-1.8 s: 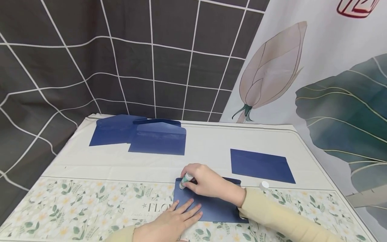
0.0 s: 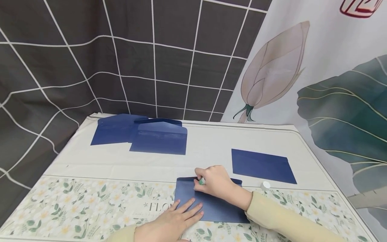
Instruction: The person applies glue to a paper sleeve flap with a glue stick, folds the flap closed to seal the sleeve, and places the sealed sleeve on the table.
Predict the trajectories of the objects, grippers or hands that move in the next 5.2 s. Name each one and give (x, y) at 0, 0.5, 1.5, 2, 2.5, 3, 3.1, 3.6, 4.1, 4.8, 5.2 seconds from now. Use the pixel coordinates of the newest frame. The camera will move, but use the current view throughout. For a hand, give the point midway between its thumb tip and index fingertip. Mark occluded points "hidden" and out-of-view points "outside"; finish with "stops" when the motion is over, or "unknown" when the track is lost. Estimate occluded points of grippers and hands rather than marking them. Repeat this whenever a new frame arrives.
white and green glue stick: (201, 182) (211, 183) (229, 185) (237, 186) (243, 186) (248, 186) (248, 186) (254, 183) (246, 170) (221, 160) (215, 166)
left hand: (202, 230) (202, 230) (203, 230) (203, 231) (203, 230) (203, 230) (203, 230) (204, 228) (207, 220) (210, 194) (210, 200)
right hand: (201, 182) (212, 182) (233, 183) (241, 184) (248, 184) (252, 185) (252, 186) (254, 184) (248, 169) (223, 164) (217, 170)

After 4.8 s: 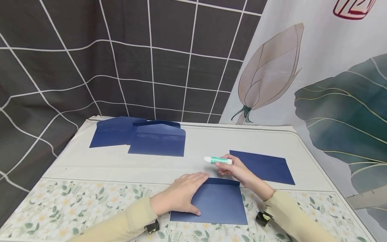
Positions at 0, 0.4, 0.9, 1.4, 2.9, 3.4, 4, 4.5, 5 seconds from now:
white and green glue stick: (218, 161) (212, 167) (213, 172) (213, 176) (215, 179) (220, 179) (224, 179) (223, 181) (223, 176)
left hand: (208, 195) (208, 202) (209, 209) (213, 212) (204, 210) (194, 208) (188, 207) (188, 206) (194, 205)
right hand: (220, 165) (214, 171) (215, 176) (215, 179) (217, 182) (222, 182) (225, 182) (225, 184) (225, 180)

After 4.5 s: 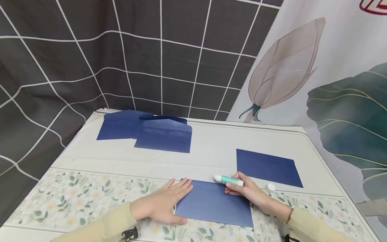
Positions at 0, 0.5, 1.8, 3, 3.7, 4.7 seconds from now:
white and green glue stick: (229, 180) (230, 175) (235, 170) (238, 195) (233, 210) (232, 212)
blue paper envelope: (215, 202) (216, 204) (214, 203) (225, 168) (261, 158) (270, 166)
left hand: (193, 204) (199, 203) (191, 193) (202, 151) (238, 140) (245, 150)
right hand: (231, 184) (232, 180) (237, 175) (242, 200) (237, 214) (236, 216)

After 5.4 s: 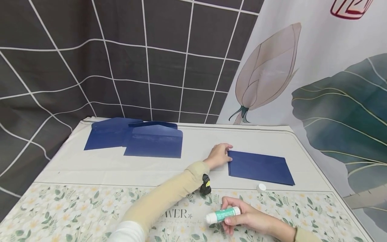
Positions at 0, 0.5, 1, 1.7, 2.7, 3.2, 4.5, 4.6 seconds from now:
white and green glue stick: (223, 214) (229, 196) (227, 196) (230, 197) (231, 198) (233, 197) (238, 203) (239, 204)
blue paper envelope: (154, 142) (154, 142) (154, 142) (155, 141) (158, 142) (168, 144) (199, 207) (200, 209)
left hand: (235, 153) (208, 143) (162, 129) (135, 128) (136, 128) (144, 130) (172, 181) (172, 183)
right hand: (228, 218) (234, 201) (233, 201) (235, 201) (235, 201) (237, 201) (243, 207) (243, 207)

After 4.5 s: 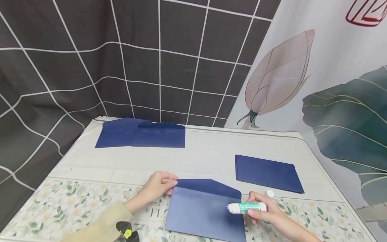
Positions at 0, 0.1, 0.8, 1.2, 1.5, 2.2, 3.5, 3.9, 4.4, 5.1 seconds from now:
white and green glue stick: (247, 208) (247, 209) (245, 206) (243, 201) (236, 190) (194, 184) (180, 186) (185, 185) (194, 184) (209, 186)
left hand: (180, 182) (180, 185) (180, 183) (178, 182) (180, 184) (206, 236) (204, 241) stops
right hand: (251, 212) (251, 212) (249, 209) (246, 204) (237, 190) (194, 183) (180, 186) (185, 185) (194, 185) (210, 186)

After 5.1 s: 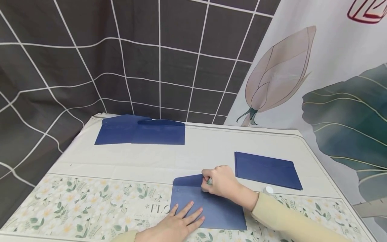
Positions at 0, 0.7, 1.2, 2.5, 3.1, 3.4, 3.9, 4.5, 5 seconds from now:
white and green glue stick: (209, 183) (224, 184) (235, 186) (244, 188) (229, 181) (201, 181) (180, 184) (183, 183) (194, 185)
right hand: (210, 183) (227, 183) (239, 184) (244, 186) (229, 178) (201, 179) (179, 181) (183, 183) (196, 184)

